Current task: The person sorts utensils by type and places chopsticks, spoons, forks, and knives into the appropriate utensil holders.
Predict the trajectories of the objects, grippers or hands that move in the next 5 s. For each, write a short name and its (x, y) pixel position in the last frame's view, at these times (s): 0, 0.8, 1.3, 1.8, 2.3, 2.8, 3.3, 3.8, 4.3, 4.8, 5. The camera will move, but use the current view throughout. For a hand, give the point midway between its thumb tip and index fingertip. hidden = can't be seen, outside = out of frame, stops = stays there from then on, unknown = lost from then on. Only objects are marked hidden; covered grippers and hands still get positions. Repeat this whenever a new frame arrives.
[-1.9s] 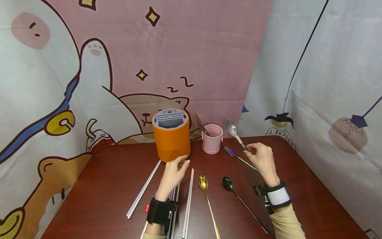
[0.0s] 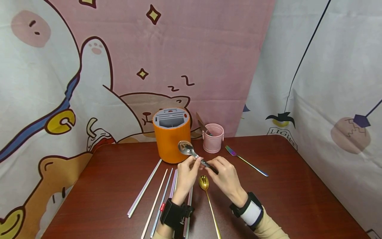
silver spoon: (199, 158) (193, 158) (192, 157) (185, 152) (166, 123) (168, 106) (178, 109) (183, 117) (184, 118) stops
left hand: (201, 161) (194, 158) (192, 157) (186, 152) (166, 122) (166, 103) (179, 113) (179, 117) (180, 119) (178, 117) (176, 117)
right hand: (206, 168) (244, 155) (256, 166) (258, 170) (260, 170) (259, 172) stops

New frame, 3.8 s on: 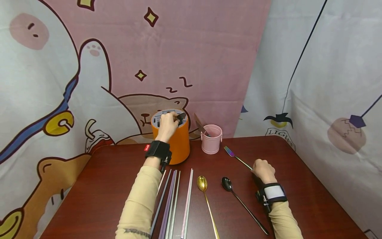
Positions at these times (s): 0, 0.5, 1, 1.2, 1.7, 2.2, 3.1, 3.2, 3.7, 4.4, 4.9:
iridescent fork: (244, 163) (244, 163) (244, 163) (244, 163) (243, 163) (245, 157) (218, 141) (215, 143) (198, 154) (193, 159) (192, 158)
left hand: (177, 118) (178, 120) (176, 118) (174, 118) (181, 149) (185, 161) (193, 160) (195, 160) stops
right hand: (255, 173) (255, 174) (257, 174) (257, 174) (255, 175) (257, 170) (230, 159) (226, 162) (214, 171) (209, 175) (208, 176)

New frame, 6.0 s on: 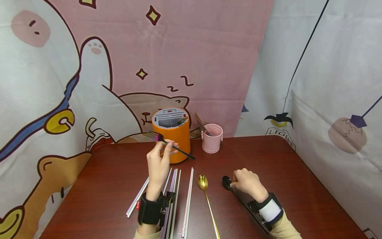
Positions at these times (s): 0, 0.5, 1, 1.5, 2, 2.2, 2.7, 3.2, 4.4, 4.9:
iridescent fork: (171, 145) (149, 123) (158, 107) (170, 111) (176, 115) (178, 116) (181, 118) stops
long black spoon: (244, 203) (244, 203) (244, 203) (244, 203) (244, 203) (244, 203) (244, 203) (244, 203) (245, 195) (242, 186)
left hand: (172, 144) (151, 123) (158, 104) (171, 109) (178, 117) (179, 120) (178, 122) (179, 120) (177, 132) (182, 149)
right hand: (234, 186) (237, 196) (237, 195) (237, 195) (237, 195) (237, 195) (237, 195) (237, 194) (235, 186) (233, 178)

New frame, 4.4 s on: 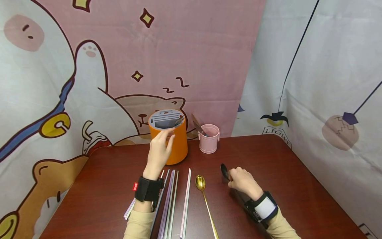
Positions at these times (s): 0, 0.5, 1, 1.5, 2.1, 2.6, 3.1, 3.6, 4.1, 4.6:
long black spoon: (239, 193) (236, 185) (226, 175) (211, 170) (205, 169) (203, 170) (198, 166) (191, 159) (169, 131) (165, 107)
left hand: (173, 133) (179, 149) (191, 158) (205, 167) (206, 170) (205, 170) (200, 165) (193, 160) (171, 131) (166, 104)
right hand: (232, 185) (230, 177) (223, 167) (210, 164) (206, 162) (205, 162) (207, 172) (204, 191) (203, 198) (204, 198)

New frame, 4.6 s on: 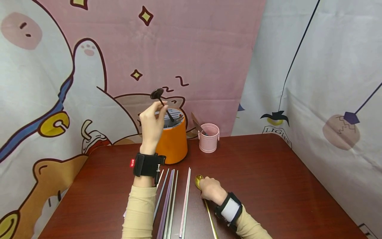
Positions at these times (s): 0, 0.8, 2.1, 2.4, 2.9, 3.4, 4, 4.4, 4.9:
long black spoon: (164, 106) (174, 115) (177, 114) stops
long gold spoon: (207, 206) (207, 206) (207, 206) (207, 206) (208, 207) (207, 200) (201, 180) (198, 177) (199, 175)
left hand: (165, 104) (175, 119) (172, 120) (171, 123) (179, 156) (184, 165) (195, 171) (195, 168) (195, 164)
right hand: (204, 198) (204, 198) (203, 199) (203, 199) (204, 199) (202, 192) (198, 171) (196, 169) (194, 168)

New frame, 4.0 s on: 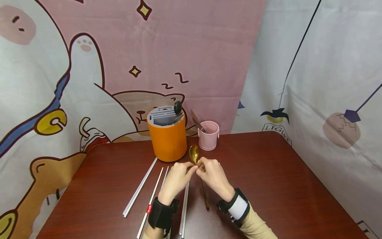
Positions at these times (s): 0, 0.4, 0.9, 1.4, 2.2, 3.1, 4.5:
long gold spoon: (201, 179) (198, 175) (198, 174) (197, 175) (181, 166) (151, 115) (173, 115)
left hand: (195, 170) (195, 166) (195, 162) (193, 162) (180, 158) (145, 107) (175, 115)
right hand: (198, 170) (195, 167) (194, 167) (193, 168) (188, 181) (185, 201) (186, 204)

